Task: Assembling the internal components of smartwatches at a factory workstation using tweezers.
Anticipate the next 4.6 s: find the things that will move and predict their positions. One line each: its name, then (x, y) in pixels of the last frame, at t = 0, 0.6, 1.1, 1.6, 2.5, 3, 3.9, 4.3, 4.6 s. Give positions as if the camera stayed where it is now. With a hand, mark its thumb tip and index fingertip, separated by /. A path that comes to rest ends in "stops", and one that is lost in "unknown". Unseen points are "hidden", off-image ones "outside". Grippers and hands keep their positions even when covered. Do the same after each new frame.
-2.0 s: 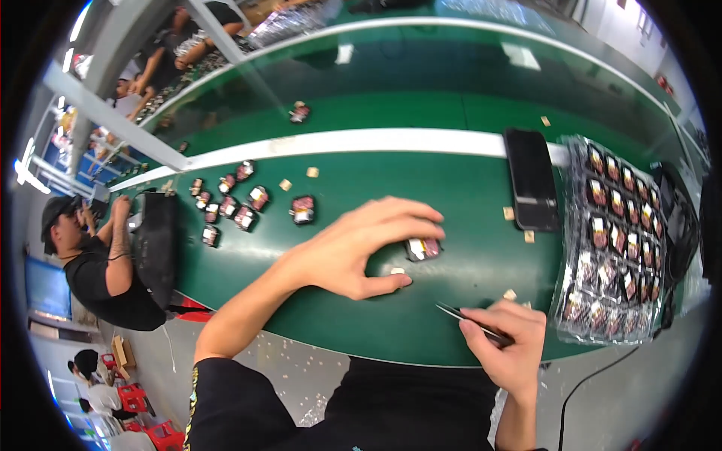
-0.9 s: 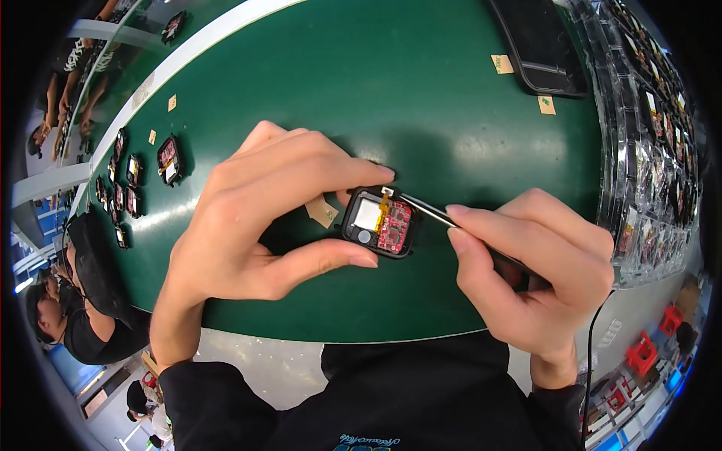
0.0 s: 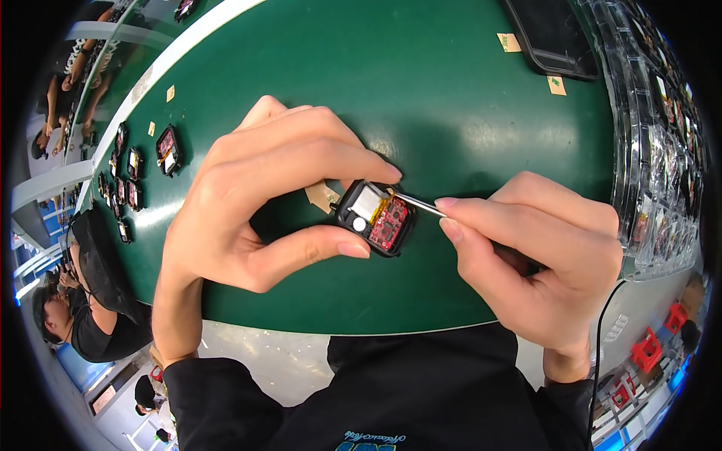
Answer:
metal tweezers with black grip: (458, 223) (461, 223) (467, 225) (459, 275) (480, 274) (492, 250) (504, 211) (500, 218) (497, 210)
open smartwatch case with red circuit board: (376, 216) (374, 212) (388, 212) (367, 169) (678, 179) stops
open smartwatch case with red circuit board: (186, 8) (186, 8) (186, 8) (186, 8) (276, 22) (382, 65) (411, 193) (411, 198) (411, 190)
left hand: (362, 271)/(366, 174) (360, 259)/(372, 175) (385, 243)/(392, 195) (362, 204)/(373, 139) outside (384, 89)/(417, 25) (395, 240)/(423, 159) (394, 251)/(413, 156) (401, 251)/(410, 146)
right hand: (466, 219)/(449, 202) (461, 218)/(445, 201) (454, 223)/(452, 209) (447, 283)/(440, 269) (459, 280)/(457, 262) (470, 252)/(472, 232) (493, 203)/(492, 185) (487, 213)/(485, 195) (492, 215)/(496, 187)

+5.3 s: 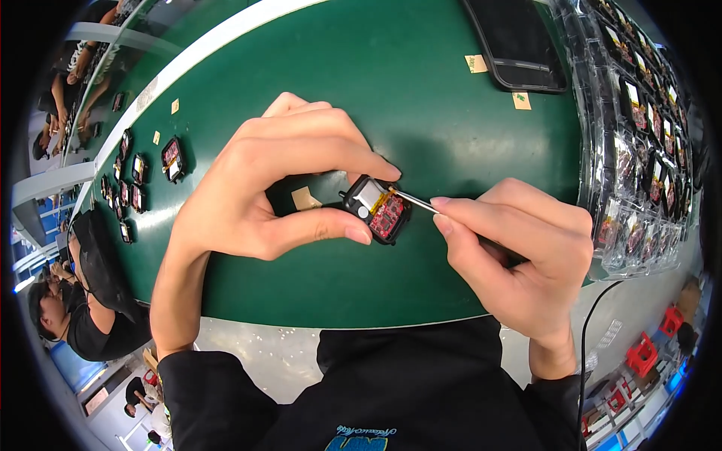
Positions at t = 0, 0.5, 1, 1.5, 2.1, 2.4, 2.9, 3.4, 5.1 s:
metal tweezers with black grip: (458, 222) (459, 218) (455, 226) (467, 258) (427, 278) (449, 273) (453, 263) (480, 262) (453, 226)
open smartwatch case with red circuit board: (377, 209) (380, 208) (375, 214) (389, 193) (620, 169) (634, 173) stops
open smartwatch case with red circuit board: (117, 101) (117, 101) (117, 101) (117, 101) (117, 101) (117, 101) (152, 72) (378, 188) (377, 221)
left hand: (359, 265)/(375, 175) (361, 252)/(378, 173) (358, 254)/(370, 178) (373, 229)/(385, 163) (579, 193)/(627, 144) (556, 130)/(609, 95) (159, 68)/(144, 60) (376, 236)/(409, 125) (359, 270)/(376, 184)
right hand: (455, 218)/(445, 201) (454, 217)/(443, 200) (451, 224)/(438, 206) (452, 251)/(454, 236) (418, 274)/(413, 258) (435, 271)/(430, 256) (438, 261)/(435, 243) (464, 258)/(466, 237) (454, 227)/(443, 207)

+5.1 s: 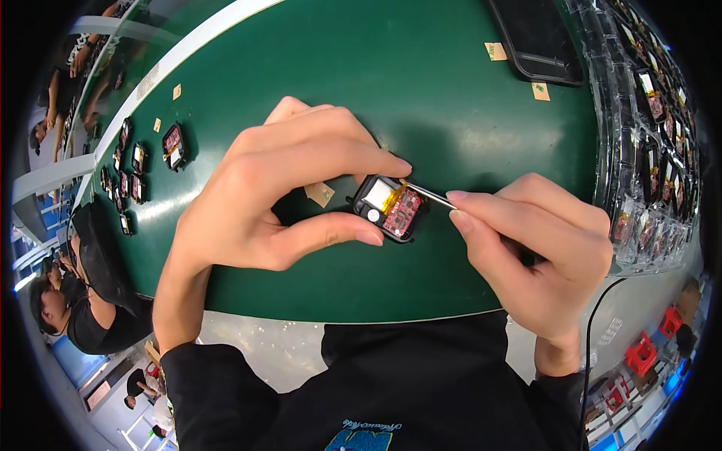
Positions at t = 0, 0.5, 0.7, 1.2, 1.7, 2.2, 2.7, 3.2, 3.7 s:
metal tweezers with black grip: (469, 213) (459, 218) (486, 216) (499, 215) (449, 261) (444, 256) (462, 253) (482, 252) (493, 252)
open smartwatch case with red circuit board: (389, 207) (370, 210) (394, 206) (387, 196) (669, 189) (683, 228) (687, 247) stops
open smartwatch case with red circuit board: (91, 106) (91, 106) (91, 106) (91, 106) (91, 106) (121, 103) (195, 104) (388, 145) (392, 144)
left hand: (369, 259)/(389, 168) (370, 252)/(387, 182) (399, 237)/(410, 186) (396, 225)/(408, 171) (622, 205)/(659, 145) (677, 204)/(693, 185) (164, 42)/(151, 37) (356, 189)/(416, 100) (378, 191)/(388, 97)
right hand: (470, 215)/(459, 193) (456, 211)/(447, 190) (474, 209)/(467, 193) (483, 214)/(484, 202) (441, 269)/(434, 250) (438, 267)/(433, 247) (445, 256)/(440, 238) (465, 246)/(464, 225) (474, 248)/(477, 224)

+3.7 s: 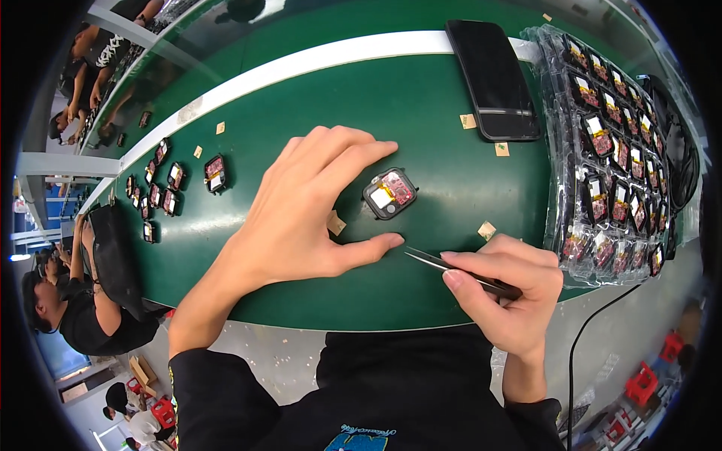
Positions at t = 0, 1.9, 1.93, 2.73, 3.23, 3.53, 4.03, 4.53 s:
metal tweezers with black grip: (464, 274) (447, 255) (447, 255) (414, 299) (418, 287) (445, 285) (452, 280) (460, 276)
open smartwatch case with red circuit board: (390, 194) (388, 246) (387, 246) (441, 188) (640, 246) (644, 261) stops
open smartwatch case with red circuit board: (144, 120) (144, 120) (144, 120) (144, 120) (144, 120) (144, 120) (282, 111) (381, 200)
left hand: (378, 229)/(389, 160) (372, 287)/(386, 218) (372, 288)/(386, 218) (424, 230)/(449, 155) (630, 247)/(654, 239) (391, 37)/(408, 13) (290, 135)/(296, 83) (365, 236)/(368, 177)
right hand: (450, 272)/(451, 253) (449, 255)/(439, 237) (448, 255)/(437, 237) (410, 304)/(408, 295) (411, 292)/(404, 281) (432, 287)/(428, 272) (439, 277)/(436, 263) (446, 272)/(444, 254)

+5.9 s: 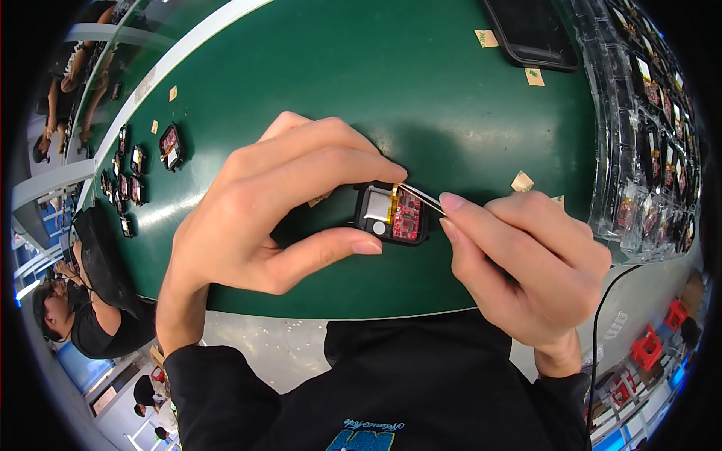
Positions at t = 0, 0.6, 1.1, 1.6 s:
open smartwatch case with red circuit board: (391, 212) (382, 220) stops
left hand: (373, 264)/(384, 171) (367, 268)/(375, 178) (365, 269)/(377, 184) (365, 265)/(377, 186)

